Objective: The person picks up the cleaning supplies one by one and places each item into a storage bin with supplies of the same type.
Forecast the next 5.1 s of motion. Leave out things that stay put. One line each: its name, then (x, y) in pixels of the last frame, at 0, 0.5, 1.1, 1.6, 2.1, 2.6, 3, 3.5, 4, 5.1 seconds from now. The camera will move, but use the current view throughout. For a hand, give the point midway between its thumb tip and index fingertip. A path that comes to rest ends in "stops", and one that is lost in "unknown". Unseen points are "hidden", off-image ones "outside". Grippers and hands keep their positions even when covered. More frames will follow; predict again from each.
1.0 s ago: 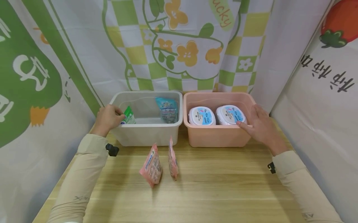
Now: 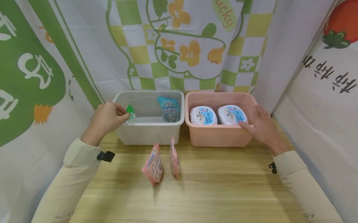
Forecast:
pink detergent pouch: (154, 165) (154, 165) (154, 165) (154, 165) (154, 165) (155, 165) (154, 164) (152, 163) (150, 161) (145, 148)
left hand: (125, 115) (135, 126) (143, 143) (148, 152) (149, 157) (148, 160) (147, 159) (145, 157) (143, 153) (139, 140)

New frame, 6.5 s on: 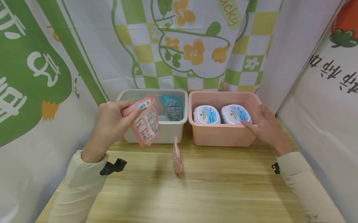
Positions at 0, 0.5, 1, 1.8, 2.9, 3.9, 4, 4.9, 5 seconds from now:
pink detergent pouch: (144, 121) (142, 112) (142, 105) (136, 98) (140, 100) (145, 107) (145, 107) (147, 111) (147, 111)
left hand: (135, 111) (134, 100) (133, 94) (129, 85) (134, 91) (138, 102) (139, 102) (141, 108) (141, 109)

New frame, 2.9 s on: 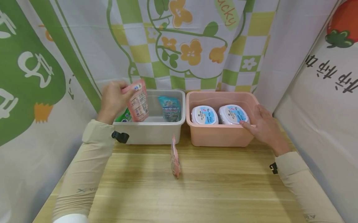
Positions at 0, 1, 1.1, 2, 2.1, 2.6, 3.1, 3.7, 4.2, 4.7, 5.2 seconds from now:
pink detergent pouch: (137, 101) (142, 108) (142, 108) (144, 112) (144, 112) (146, 114) stops
left hand: (130, 92) (135, 103) (136, 103) (138, 109) (138, 110) (140, 112) (140, 114) (139, 115) (135, 113) (138, 111) (147, 120)

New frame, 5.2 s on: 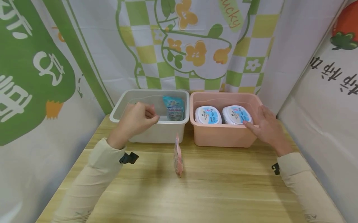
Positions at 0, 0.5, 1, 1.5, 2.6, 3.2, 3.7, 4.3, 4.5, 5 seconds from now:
pink detergent pouch: (178, 157) (178, 157) (178, 157) (178, 157) (179, 155) (176, 154) (175, 152) (174, 147) (173, 145) (170, 138)
left hand: (152, 118) (162, 129) (170, 144) (175, 152) (176, 159) (172, 153) (166, 148) (164, 141) (163, 138) (158, 131)

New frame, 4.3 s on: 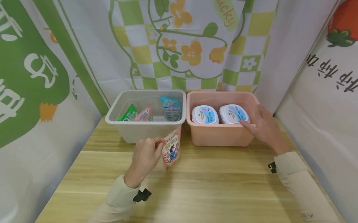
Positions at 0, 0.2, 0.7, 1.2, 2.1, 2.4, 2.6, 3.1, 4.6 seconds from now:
pink detergent pouch: (171, 147) (170, 146) (167, 138) (163, 131) (160, 112) (160, 105) (160, 101) (161, 98) (162, 102)
left hand: (160, 142) (159, 139) (154, 133) (150, 124) (146, 102) (146, 95) (147, 92) (148, 88) (153, 91)

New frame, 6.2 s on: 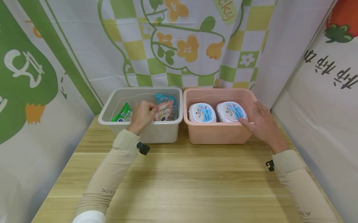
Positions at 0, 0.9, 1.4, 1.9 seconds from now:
left hand: (154, 109) (152, 116) (150, 119) (148, 120)

